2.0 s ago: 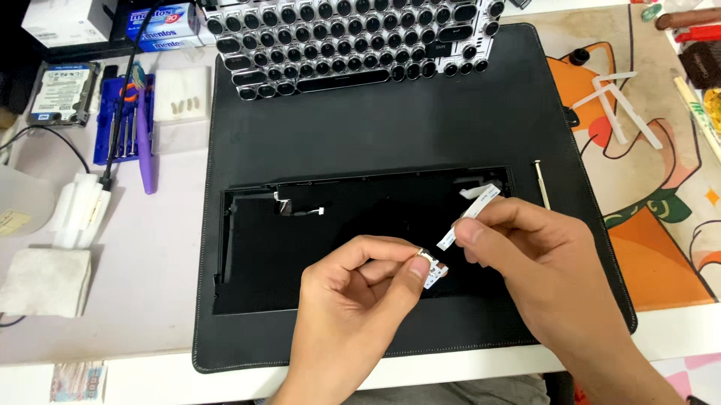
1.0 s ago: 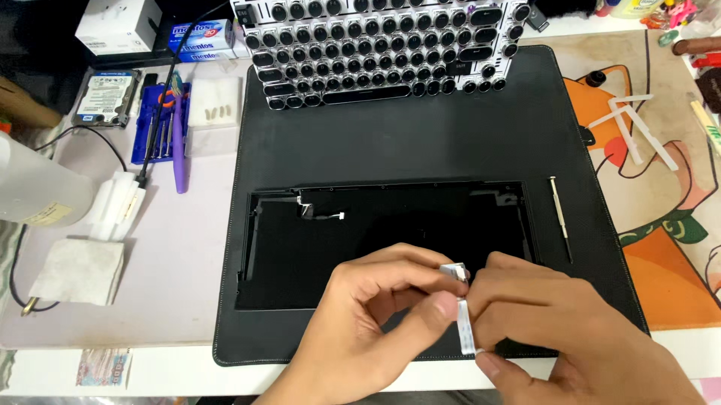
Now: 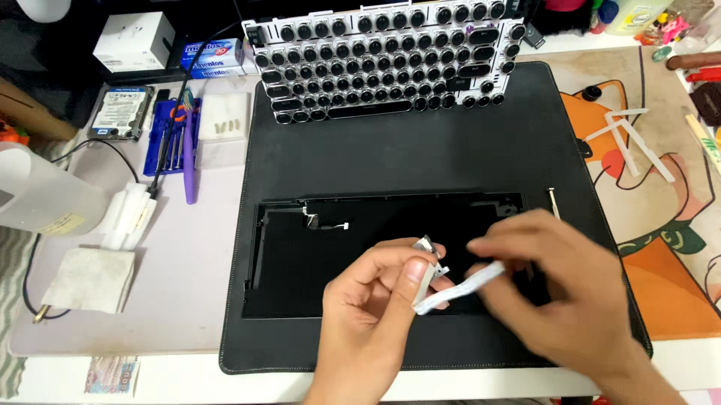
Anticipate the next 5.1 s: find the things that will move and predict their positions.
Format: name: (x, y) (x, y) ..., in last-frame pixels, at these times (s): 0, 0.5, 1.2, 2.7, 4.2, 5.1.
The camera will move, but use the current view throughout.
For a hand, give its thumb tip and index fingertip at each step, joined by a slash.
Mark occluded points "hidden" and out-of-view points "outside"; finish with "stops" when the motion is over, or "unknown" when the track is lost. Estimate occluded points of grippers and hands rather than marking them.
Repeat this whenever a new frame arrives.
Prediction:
small yellow and white circuit board with rotary knob: (429, 254) (432, 259) (440, 271) (443, 276) (459, 274) (471, 303)
white flat ribbon cable: (437, 299) (457, 314) (462, 332) (464, 337) (460, 230) (471, 338)
left hand: (424, 268)/(439, 265) (435, 275)/(440, 265) (444, 285)/(434, 268) (443, 286)/(435, 277) (440, 276)/(453, 240) (450, 311)/(450, 279)
right hand: (479, 268)/(475, 248) (443, 315)/(449, 296) (454, 312)/(454, 314) (453, 327)/(460, 317) (472, 308)/(511, 261) (475, 330)/(541, 358)

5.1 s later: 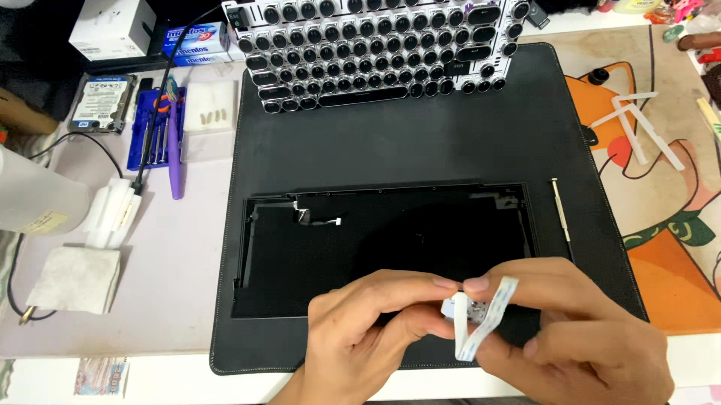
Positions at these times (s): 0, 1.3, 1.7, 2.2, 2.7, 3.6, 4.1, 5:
small yellow and white circuit board with rotary knob: (469, 311) (494, 272) (508, 271) (521, 271) (538, 225) (541, 226) (544, 232) (515, 248)
white flat ribbon cable: (469, 349) (470, 297) (491, 276) (511, 254) (523, 248) (533, 269) (537, 229) (503, 215)
left hand: (445, 321)/(445, 286) (446, 271)/(443, 211) (478, 280)/(482, 241) (522, 306)/(511, 241) (533, 298)/(532, 266) (528, 266)/(542, 254) (528, 256)/(539, 240) (506, 231)/(509, 223)
right hand: (473, 337)/(544, 368) (508, 294)/(510, 261) (519, 293)/(518, 264) (532, 287)/(533, 271) (553, 240)/(548, 212) (559, 243)/(550, 210) (542, 254)/(533, 232) (532, 249)/(522, 243)

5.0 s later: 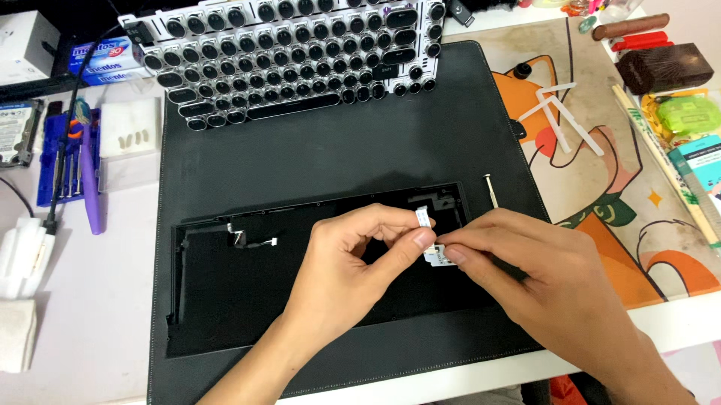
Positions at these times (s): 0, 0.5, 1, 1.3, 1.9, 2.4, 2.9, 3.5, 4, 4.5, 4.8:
small yellow and white circuit board with rotary knob: (439, 254) (438, 247) (442, 237) (442, 243) (436, 248) (444, 234) (444, 238) (445, 239) (445, 243) (439, 236) (444, 240)
white flat ribbon cable: (425, 223) (423, 220) (429, 213) (428, 233) (421, 235) (439, 284) (441, 288) (445, 240) (447, 237) (445, 231) (459, 226)
left hand: (428, 239)/(431, 230) (427, 242)/(429, 230) (428, 244)/(430, 227) (430, 253)/(422, 217) (421, 252)/(406, 201) (398, 220)/(400, 197) (432, 257)/(437, 239) (437, 260)/(437, 230) (438, 264)/(440, 229) (434, 256)/(430, 225) (443, 260)/(431, 231)
right hand: (454, 254)/(446, 248) (457, 254)/(444, 238) (450, 255)/(450, 249) (454, 257)/(457, 259) (444, 264)/(447, 257) (457, 251)/(463, 238) (459, 255)/(464, 246) (460, 258)/(465, 242) (462, 263)/(470, 244) (451, 265)/(458, 249) (455, 260)/(461, 245)

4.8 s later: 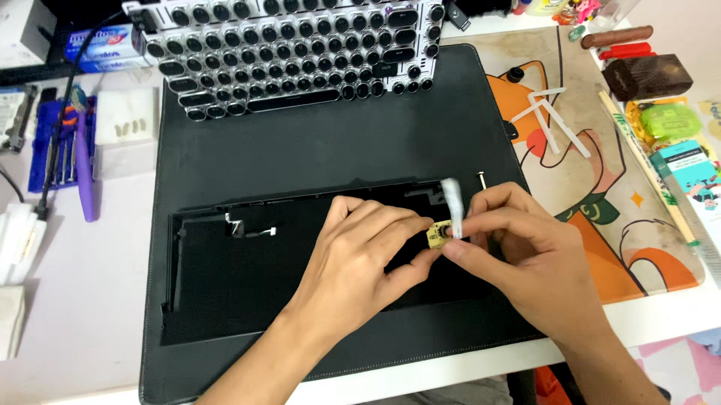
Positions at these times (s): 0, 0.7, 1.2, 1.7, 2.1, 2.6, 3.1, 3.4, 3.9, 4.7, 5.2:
small yellow and white circuit board with rotary knob: (440, 233) (426, 227) (424, 226) (425, 225) (423, 226) (431, 235) (438, 240) (439, 241) (438, 239) (442, 241) (435, 245)
white flat ribbon cable: (455, 219) (432, 271) (437, 271) (439, 271) (437, 227) (437, 229) (439, 230) (440, 231) (448, 239) (457, 281) (447, 240)
left hand: (440, 252)/(429, 224) (424, 243)/(415, 219) (423, 242)/(412, 217) (422, 242)/(413, 217) (426, 242)/(413, 218) (433, 248)/(422, 222) (436, 255)/(429, 228) (438, 256)/(429, 230) (438, 256)/(429, 228) (436, 255)/(430, 228) (431, 258)/(427, 238)
right hand: (451, 253)/(456, 238) (447, 296)/(439, 285) (455, 294)/(448, 287) (455, 294)/(450, 285) (462, 274)/(459, 227) (456, 259)/(456, 226) (458, 250)/(455, 233) (458, 250)/(456, 235) (460, 246)/(457, 230) (458, 250)/(454, 235) (453, 253)/(447, 239)

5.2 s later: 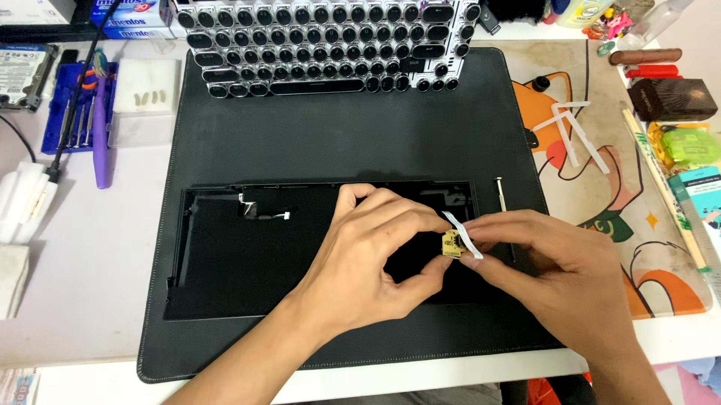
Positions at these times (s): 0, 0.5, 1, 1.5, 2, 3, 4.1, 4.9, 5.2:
small yellow and white circuit board with rotary knob: (454, 244) (471, 192) (465, 190) (466, 191) (463, 192) (475, 197) (477, 193) (466, 192) (466, 192)
white flat ribbon cable: (466, 240) (471, 225) (466, 226) (468, 228) (466, 228) (477, 225) (480, 221) (471, 224) (471, 224)
left hand: (449, 256)/(448, 235) (424, 228)/(432, 215) (419, 226)/(427, 217) (419, 227)/(426, 216) (425, 228)/(433, 210) (471, 188)/(477, 196) (475, 191)/(474, 183) (434, 172)/(444, 173) (423, 260)/(429, 254)
right hand: (470, 254)/(466, 239) (491, 200)/(481, 184) (482, 199)/(470, 183) (487, 198)/(473, 182) (480, 200)/(469, 183) (490, 195)/(480, 188) (494, 189)/(490, 187) (496, 180)/(487, 174) (496, 179)/(487, 172)

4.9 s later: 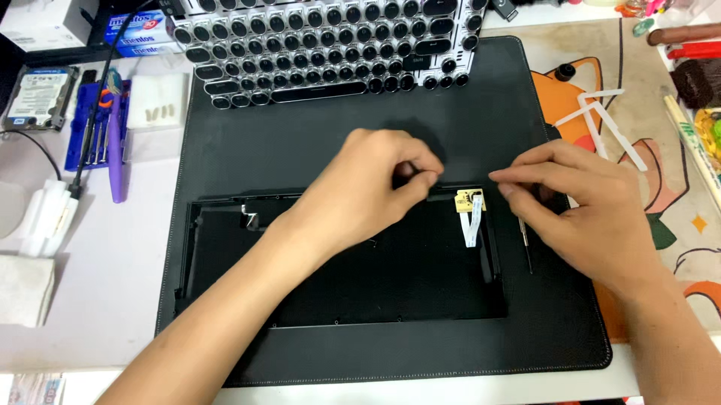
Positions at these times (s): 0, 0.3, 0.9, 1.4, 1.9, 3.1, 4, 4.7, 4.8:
small yellow and white circuit board with rotary knob: (470, 200) (470, 200) (467, 202) (467, 204) (469, 203) (470, 202) (470, 204) (484, 200) (478, 197)
white flat ribbon cable: (472, 236) (472, 236) (472, 242) (472, 242) (473, 242) (473, 251) (481, 212) (509, 199) (495, 210)
left hand: (432, 180)/(444, 180) (414, 280)/(422, 272) (413, 346)/(430, 328) (414, 349)/(430, 329) (418, 316)/(430, 299) (426, 273)/(440, 245) (459, 213)/(473, 210) (479, 204)/(485, 221) (478, 206)/(473, 231)
right hand: (503, 185)/(493, 180) (503, 185)/(492, 178) (480, 203)/(471, 194) (480, 205)/(471, 194) (483, 203)/(473, 194) (481, 266)/(462, 255) (493, 214)/(483, 210) (532, 162)/(516, 148) (512, 176)/(501, 159)

